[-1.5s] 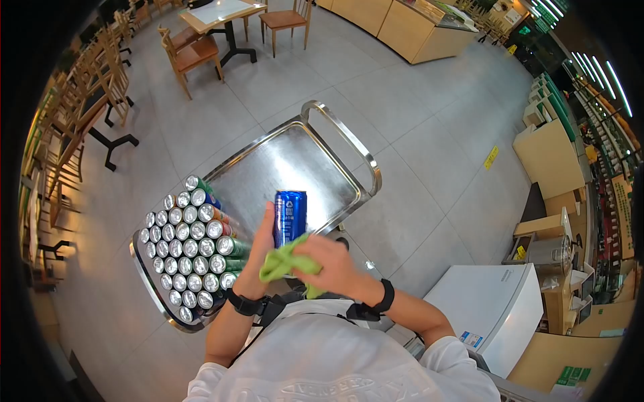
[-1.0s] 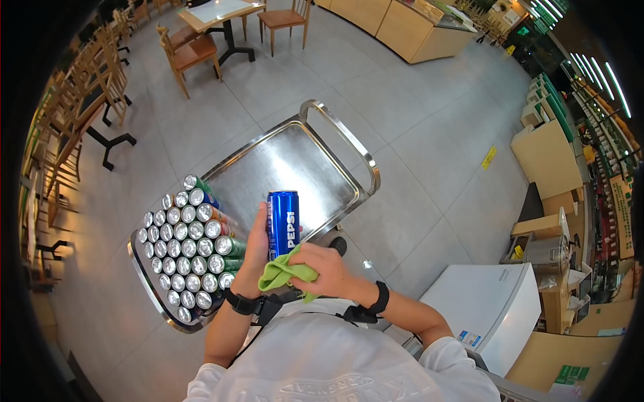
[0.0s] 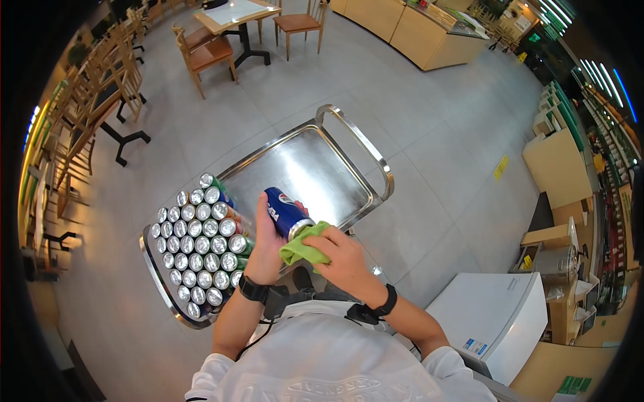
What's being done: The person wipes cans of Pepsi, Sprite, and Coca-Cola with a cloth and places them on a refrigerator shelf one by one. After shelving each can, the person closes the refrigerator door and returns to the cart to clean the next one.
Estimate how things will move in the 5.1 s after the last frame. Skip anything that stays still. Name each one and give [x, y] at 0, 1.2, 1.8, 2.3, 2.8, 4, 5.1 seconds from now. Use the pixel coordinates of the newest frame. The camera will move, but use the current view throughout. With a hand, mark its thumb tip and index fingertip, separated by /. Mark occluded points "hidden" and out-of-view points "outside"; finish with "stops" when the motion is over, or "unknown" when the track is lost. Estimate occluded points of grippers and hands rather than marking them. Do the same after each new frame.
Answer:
blue Pepsi can: [288, 215] [307, 213] [316, 239] [293, 236] [295, 239] [273, 247] [422, 292]
green cloth: [305, 247] [351, 224] [348, 243] [335, 250] [309, 253] [332, 222] [300, 232]
left hand: [262, 190]/[287, 200] [286, 213]/[314, 196] [336, 263]/[321, 214] [312, 253]/[294, 215] [314, 261]/[307, 226] [290, 263]/[274, 232] [424, 265]/[433, 275]
right hand: [312, 256]/[310, 240] [352, 224]/[357, 199] [351, 227]/[336, 235] [340, 257]/[338, 236] [321, 254]/[310, 237] [337, 216]/[337, 205] [424, 337]/[426, 335]

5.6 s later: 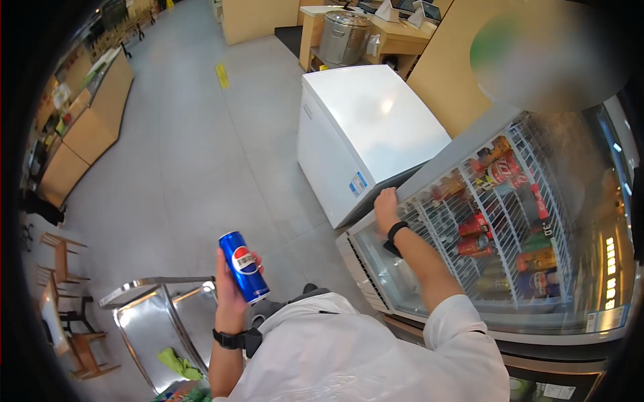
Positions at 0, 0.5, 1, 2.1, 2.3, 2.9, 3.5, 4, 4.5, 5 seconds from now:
blue Pepsi can: [243, 267] [237, 210] [218, 175] [279, 178] [303, 188] [519, 220] [518, 194] [515, 184] stops
glass refrigerator door: [483, 226] [464, 203] [488, 194] outside stops
left hand: [216, 249]/[245, 250] [224, 184]/[247, 199] [218, 154]/[229, 167] [288, 166]/[300, 157] [314, 190]/[325, 166] [411, 194]/[415, 187] [395, 200]/[398, 195] [388, 203]/[391, 199] [379, 211]/[382, 207] [334, 243]/[342, 243]
right hand: [382, 203]/[385, 196] [391, 195]/[397, 189] [350, 221]/[356, 220] [317, 290]/[328, 289] [303, 218]/[326, 209] [522, 223]/[515, 221] [515, 192]/[514, 198] [511, 184]/[511, 198] [513, 196]/[528, 198] outside

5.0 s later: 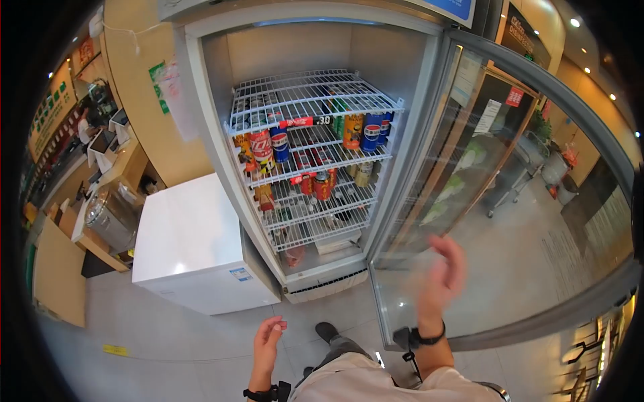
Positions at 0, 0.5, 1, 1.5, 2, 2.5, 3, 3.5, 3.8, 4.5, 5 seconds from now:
glass refrigerator door: [498, 196] [504, 220] [482, 203] [321, 150] [301, 131] [298, 140] hidden hidden hidden hidden hidden
left hand: [278, 326]/[280, 318] [293, 365]/[297, 358] [329, 360]/[334, 344] [246, 269]/[251, 256] [230, 226]/[235, 223] [230, 228]/[230, 222] outside outside outside outside outside
right hand: [436, 259]/[444, 239] [517, 327]/[513, 307] [417, 347]/[417, 326] [352, 306]/[359, 288] [324, 263]/[326, 247] [299, 279]/[292, 263] [299, 400]/outside outside outside outside outside

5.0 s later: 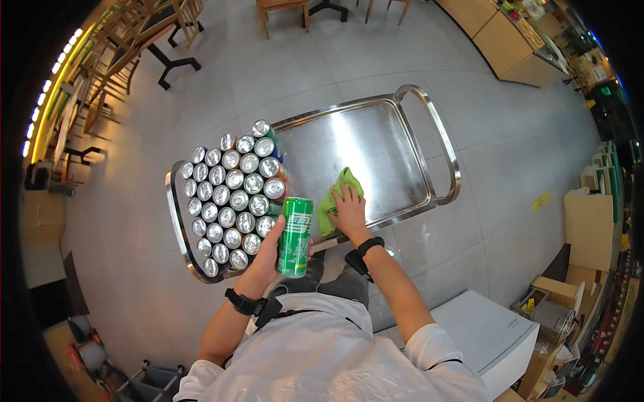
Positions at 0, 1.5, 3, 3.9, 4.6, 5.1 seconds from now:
green cloth: [339, 199] [372, 281] [365, 288] [410, 242] [390, 265] [411, 267]
green Sprite can: [295, 237] [370, 238] [366, 229] [366, 246] [372, 244] [371, 259]
left hand: [279, 217]/[305, 228] [373, 224]/[392, 233] [366, 209]/[390, 225] [371, 223]/[390, 234] [375, 228]/[395, 239] [387, 241]/[403, 250]
right hand: [330, 215]/[334, 190] [366, 287]/[387, 275] [360, 287]/[379, 276] [408, 240]/[423, 231] [390, 261]/[405, 251] [408, 261]/[424, 255]

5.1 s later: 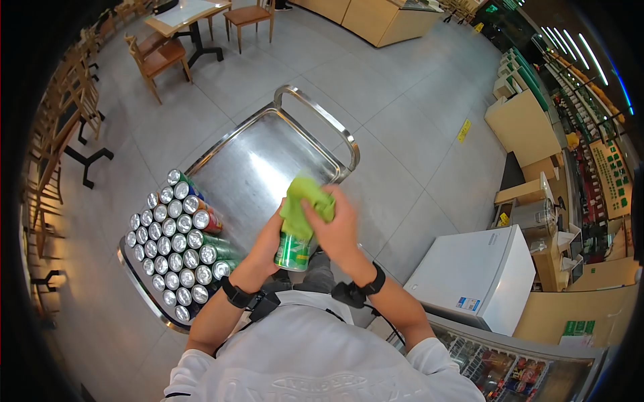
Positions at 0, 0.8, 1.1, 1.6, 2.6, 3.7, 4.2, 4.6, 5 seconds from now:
green cloth: [306, 205] [311, 225] [305, 240] [302, 193] [211, 215] hidden hidden hidden hidden
glass refrigerator door: [493, 364] [493, 364] [493, 364] [493, 364] hidden outside outside outside outside
green Sprite can: [296, 233] [276, 194] [267, 186] [271, 186] [225, 230] [482, 270] [497, 246] [507, 251] [513, 274]
left hand: [282, 199]/[304, 203] [268, 176]/[279, 183] [260, 170]/[266, 173] [281, 182]/[277, 177] [231, 224]/[234, 212] [475, 254]/[469, 259] [495, 238]/[489, 243] [508, 245]/[499, 255] [515, 269]/[505, 282]
right hand: [305, 204]/[319, 195] [313, 225]/[312, 207] [303, 220]/[289, 214] [293, 215]/[303, 183] [265, 217]/[273, 202] [490, 332]/[492, 330] [486, 330]/[488, 332] [456, 305]/[454, 309] [390, 324]/[379, 330]

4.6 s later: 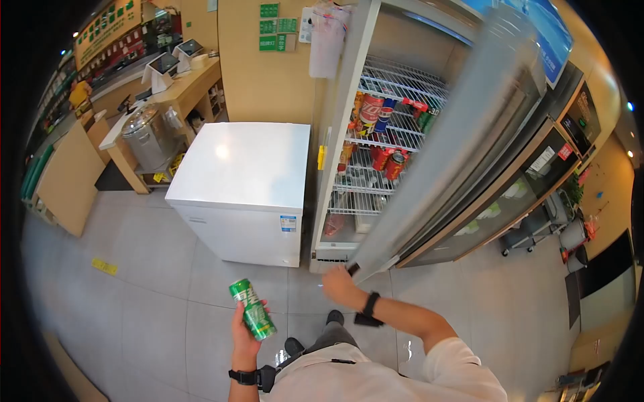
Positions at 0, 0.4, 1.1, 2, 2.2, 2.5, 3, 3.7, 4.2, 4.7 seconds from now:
glass refrigerator door: [448, 156] [510, 222] [529, 225] [529, 225] [529, 225] [529, 225] [529, 225] [529, 225] [529, 225] [539, 236]
green Sprite can: [253, 310] [278, 284] [370, 194] [414, 117] [399, 99] [388, 92] [386, 87] [391, 84] [391, 84] hidden
left hand: [238, 303]/[254, 297] [260, 270]/[284, 271] [356, 188]/[362, 189] [346, 115]/[325, 109] [349, 116]/[329, 114] [350, 116]/[330, 116] [351, 116]/[329, 116] [350, 118]/[330, 115] [336, 145]/[325, 133] [282, 282]/[283, 275]
right hand: [326, 287]/[329, 284] [382, 334]/[388, 331] [400, 254]/[402, 247] [405, 138]/[404, 138] [391, 130]/[388, 125] [397, 129]/[394, 124] [401, 130]/[398, 125] [407, 117]/[405, 111] [454, 189]/[452, 172] [563, 323]/[564, 315]

